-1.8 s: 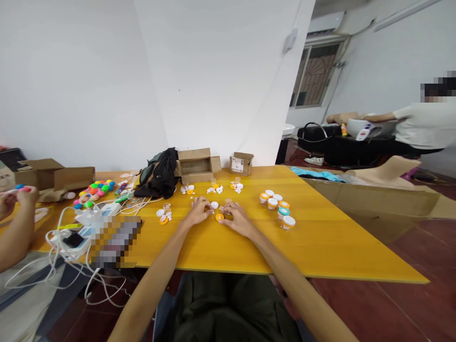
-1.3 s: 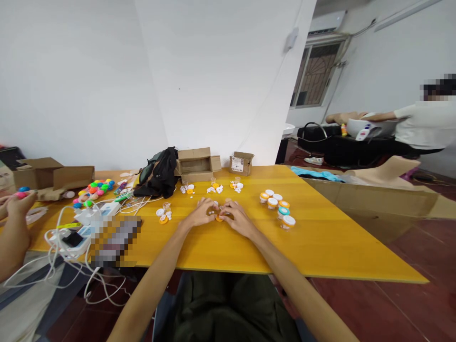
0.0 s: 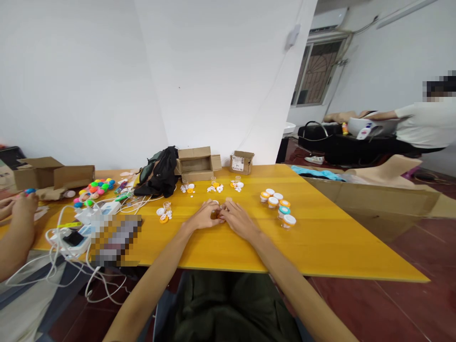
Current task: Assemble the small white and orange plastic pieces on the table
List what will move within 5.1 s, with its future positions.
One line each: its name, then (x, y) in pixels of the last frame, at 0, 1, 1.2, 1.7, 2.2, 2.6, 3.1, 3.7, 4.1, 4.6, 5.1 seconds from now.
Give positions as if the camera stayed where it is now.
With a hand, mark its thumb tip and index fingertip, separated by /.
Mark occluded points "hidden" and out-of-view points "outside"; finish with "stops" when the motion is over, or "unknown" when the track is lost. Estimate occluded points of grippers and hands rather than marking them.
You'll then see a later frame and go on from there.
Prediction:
orange plastic disc: hidden hidden hidden (220, 214) (219, 213) (220, 209) (224, 206) (226, 205) (226, 205) (224, 213) (224, 215)
left hand: (225, 221)/(221, 219) (222, 220)/(218, 218) (223, 221)/(219, 218) (220, 218)/(220, 215) (220, 216)/(219, 214) (222, 213)/(221, 210) (222, 216)/(222, 212) (221, 215)/(225, 215) (221, 216)/(227, 218) (217, 212)/(221, 215) (213, 212)/(219, 206)
right hand: (222, 215)/(218, 217) (221, 215)/(214, 215) (223, 214)/(217, 215) (224, 210)/(221, 211) (225, 211)/(221, 213) (227, 208)/(221, 211) (227, 207)/(223, 209) (227, 206)/(223, 205) (227, 207)/(223, 205) (224, 214)/(220, 216) (226, 209)/(222, 210)

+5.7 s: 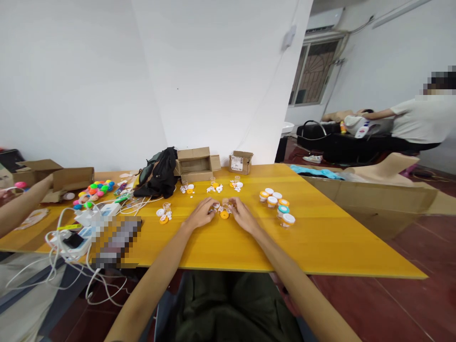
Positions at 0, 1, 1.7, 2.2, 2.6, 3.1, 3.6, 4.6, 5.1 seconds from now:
round white plastic lid: (216, 205) hidden hidden (187, 206) stops
bunch of small white plastic parts: (220, 209) hidden hidden hidden (195, 211) stops
white and orange plastic toy: (288, 219) (288, 219) (288, 219) (288, 219) (288, 219) (282, 223) (227, 210) stops
left hand: (213, 212)/(220, 207) (195, 191)/(199, 189) (185, 190)/(189, 186) (203, 196)/(207, 194) (226, 215)/(230, 213) (226, 215)/(231, 213) (229, 211)/(230, 208) stops

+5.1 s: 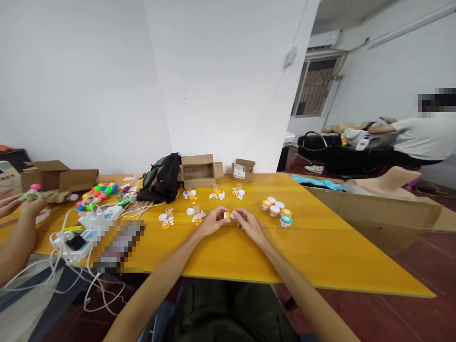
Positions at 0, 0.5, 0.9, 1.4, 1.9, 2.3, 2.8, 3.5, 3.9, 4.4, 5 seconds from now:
small clear plastic cup: hidden hidden hidden hidden hidden hidden hidden (240, 216) (234, 212) (230, 207) (230, 206)
left hand: (232, 221)/(229, 215) (231, 221)/(228, 215) (231, 220)/(228, 214) (231, 220)/(228, 215) (231, 220)/(228, 215) (231, 220)/(228, 215) (231, 218)/(228, 215) (226, 210)/(225, 211) (228, 213)/(225, 212) (228, 217)/(224, 213) (232, 220)/(227, 215)
right hand: (231, 213)/(230, 216) (232, 212)/(232, 218) (231, 213)/(230, 216) (231, 214)/(229, 217) (230, 215)/(228, 217) (229, 216)/(227, 215) (230, 215)/(228, 213) (233, 215)/(235, 217) (231, 214)/(230, 213) (229, 213)/(228, 205) (228, 214)/(226, 215)

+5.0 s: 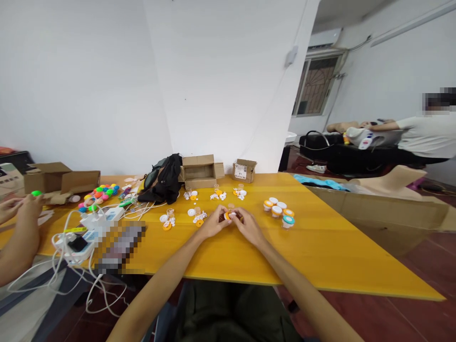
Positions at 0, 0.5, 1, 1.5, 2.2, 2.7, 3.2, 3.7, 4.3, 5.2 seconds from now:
left hand: (233, 220)/(229, 215) (234, 220)/(234, 215) (233, 219)/(234, 214) (233, 217)/(236, 213) (233, 219)/(237, 215) (231, 217)/(233, 213) (226, 221)/(228, 217) (221, 217)/(228, 215) (226, 216)/(230, 216) (232, 220)/(233, 221)
right hand: (229, 215)/(228, 216) (230, 215)/(228, 216) (230, 214)/(228, 215) (231, 218)/(226, 218) (230, 217)/(227, 220) (232, 213)/(228, 215) (236, 209)/(231, 210) (235, 209)/(239, 214) (234, 210)/(237, 214) (231, 213)/(231, 217)

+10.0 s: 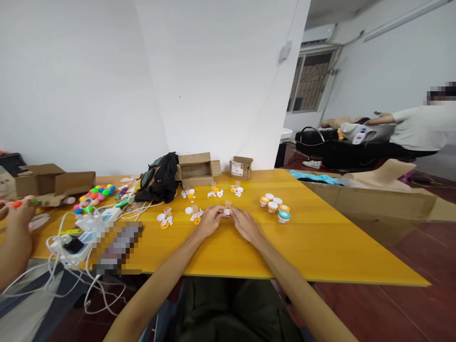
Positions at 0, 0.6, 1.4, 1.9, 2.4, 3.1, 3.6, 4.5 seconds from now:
right hand: (230, 213)/(227, 217) (230, 209)/(228, 216) (232, 218)/(226, 218) (234, 219)/(228, 217) (233, 220)/(227, 218) (226, 219)/(223, 216) (224, 219)/(219, 216) (222, 218)/(226, 202)

